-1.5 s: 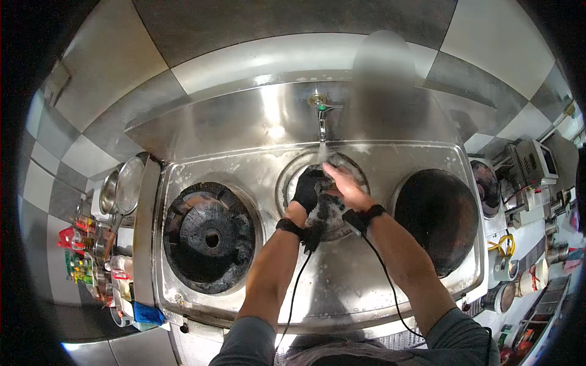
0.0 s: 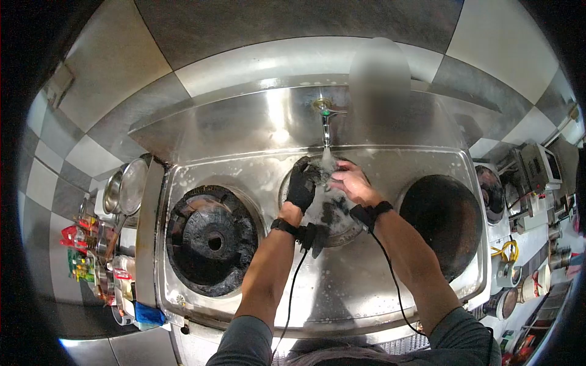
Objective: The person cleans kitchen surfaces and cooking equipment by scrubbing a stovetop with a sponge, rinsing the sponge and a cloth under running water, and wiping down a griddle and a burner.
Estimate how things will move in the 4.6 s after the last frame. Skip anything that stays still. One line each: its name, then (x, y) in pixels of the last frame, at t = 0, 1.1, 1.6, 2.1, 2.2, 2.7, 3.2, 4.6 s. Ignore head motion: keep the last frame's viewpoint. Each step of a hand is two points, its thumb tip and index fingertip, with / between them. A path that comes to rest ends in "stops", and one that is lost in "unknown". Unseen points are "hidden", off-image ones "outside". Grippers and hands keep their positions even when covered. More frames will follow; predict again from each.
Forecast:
steel wool scrubber: (317, 174) (327, 171) (328, 191) (317, 286) (313, 294) (277, 320) outside hidden
left hand: (313, 174)/(314, 161) (316, 173)/(321, 160) (333, 203)/(325, 173) (315, 291)/(318, 282) (317, 299)/(317, 286) (239, 359)/(241, 353) outside unknown
right hand: (333, 172)/(333, 165) (337, 173)/(334, 163) (340, 188)/(336, 180) (318, 301)/(310, 267) (312, 312)/(299, 282) (283, 331)/(266, 320) outside unknown

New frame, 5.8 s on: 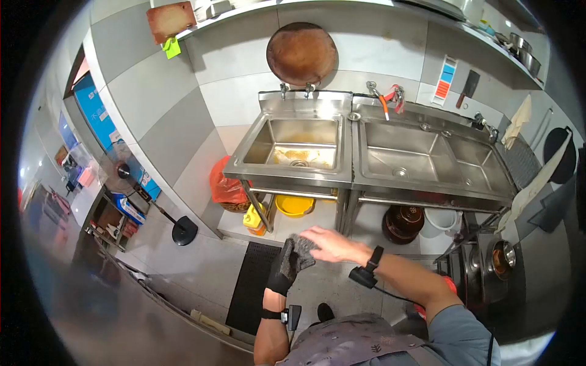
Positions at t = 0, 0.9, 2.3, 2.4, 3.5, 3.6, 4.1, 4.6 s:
steel wool scrubber: (305, 248) (350, 129) stops
left hand: (292, 246)/(302, 246) (269, 158)/(272, 159) (254, 146)/(256, 147) (252, 146)/(254, 147) (265, 149)/(269, 151) (267, 150)/(269, 151) (271, 150)/(274, 151) (274, 147)/(276, 148)
right hand: (315, 252)/(301, 234) (351, 134)/(351, 124) (289, 84)/(289, 84) (289, 83)/(289, 84) (342, 117)/(338, 112) (347, 123)/(342, 118) (349, 134)/(344, 125) (349, 129)/(344, 118)

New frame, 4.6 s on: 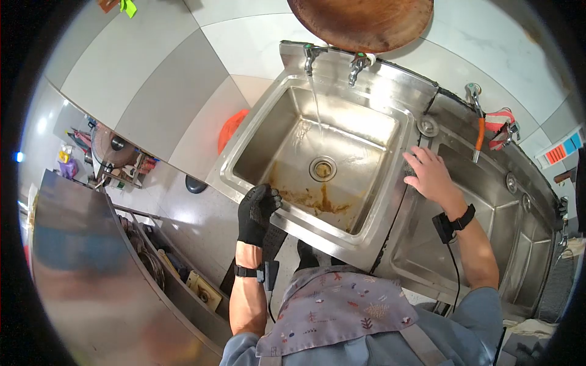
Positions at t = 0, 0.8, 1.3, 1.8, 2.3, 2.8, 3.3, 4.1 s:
steel wool scrubber: (409, 167) (406, 169) (403, 166) hidden hidden hidden hidden (415, 178)
left hand: (262, 189)/(268, 187) (259, 180)/(266, 179) (251, 173)/(256, 172) (250, 165)/(256, 162) (241, 146)/(249, 144) (232, 139)/(240, 136) (241, 139)/(248, 137) (255, 238)/(259, 234)
right hand: (410, 179)/(408, 153) (404, 178)/(403, 155) (401, 177)/(401, 153) (330, 110)/(325, 91) (304, 58)/(308, 45) (300, 53)/(306, 47) (281, 73)/(293, 62) (414, 194)/(418, 162)

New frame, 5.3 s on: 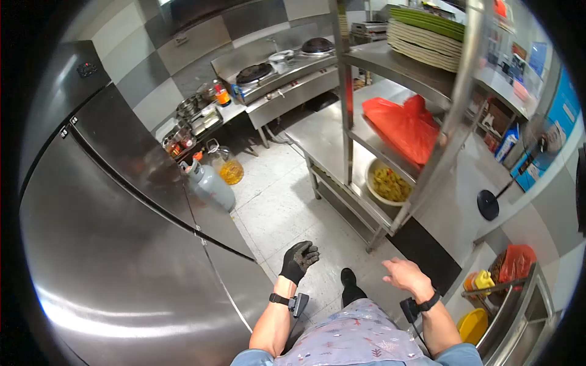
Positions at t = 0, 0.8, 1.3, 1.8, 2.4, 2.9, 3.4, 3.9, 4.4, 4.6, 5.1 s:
left hand: (305, 244)/(310, 243) (227, 195)/(232, 193) (214, 124)/(219, 122) (242, 83)/(244, 84) (276, 58)/(278, 58) (283, 49)/(285, 51) (282, 50)/(283, 53) (278, 54)/(279, 55) (279, 56)/(280, 58) (281, 56)/(282, 57) (285, 54)/(287, 55)
right hand: (385, 279)/(388, 267) (263, 180)/(261, 176) (265, 116)/(267, 113) (280, 96)/(283, 95) (305, 80)/(308, 80) (313, 59)/(314, 60) (300, 42)/(301, 42) (277, 38)/(276, 38) (272, 39)/(273, 39) (273, 40)/(274, 40) (282, 55)/(280, 55)

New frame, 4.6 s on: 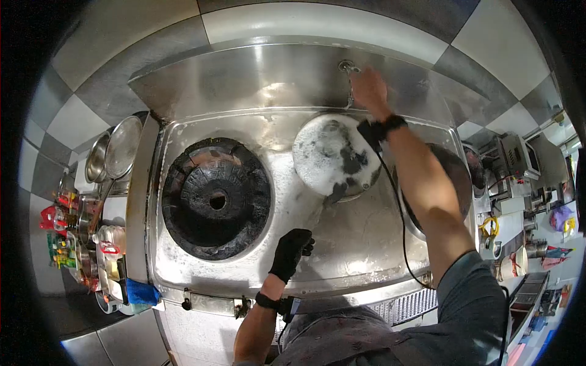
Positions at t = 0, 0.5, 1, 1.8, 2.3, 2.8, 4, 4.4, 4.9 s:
purple cloth: hidden hidden hidden hidden (329, 140) (353, 144) (398, 229) (398, 237) (387, 234)
dark gray cloth: (338, 190) (338, 189) (351, 173) (353, 176) stops
green patterned cloth: hidden hidden hidden hidden (342, 156) (354, 158) stops
left hand: (305, 235)/(310, 234) (329, 231)/(332, 231) (329, 216)/(327, 209) (350, 203)/(348, 188) (348, 199)/(344, 186) (345, 163)/(348, 157) (397, 245)/(403, 236) (404, 251)/(401, 245) (384, 238)/(385, 229)
right hand: (354, 84)/(359, 84) (337, 169)/(337, 150) (371, 158)/(361, 151) (321, 159)/(323, 153) (357, 141)/(358, 140) (365, 139)/(367, 147) (412, 247)/(410, 227) (409, 239)/(413, 234) (393, 246)/(395, 236)

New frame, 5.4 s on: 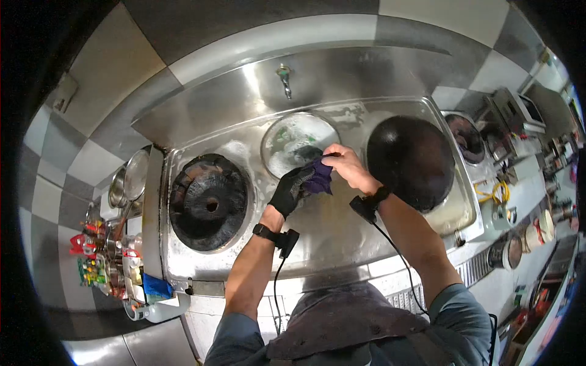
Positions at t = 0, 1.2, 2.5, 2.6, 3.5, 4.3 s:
purple cloth: (319, 177) (279, 141) (278, 149) (278, 153) (295, 154) (294, 163)
left hand: (311, 174)/(317, 167) (287, 143)/(288, 141) (288, 151)/(290, 148) (289, 155)/(289, 152) (292, 152)/(293, 143) (295, 156)/(293, 147)
right hand: (323, 162)/(322, 157) (275, 134)/(278, 133) (275, 145)/(279, 145) (280, 146)/(284, 146) (304, 136)/(309, 132) (292, 147)/(297, 145)

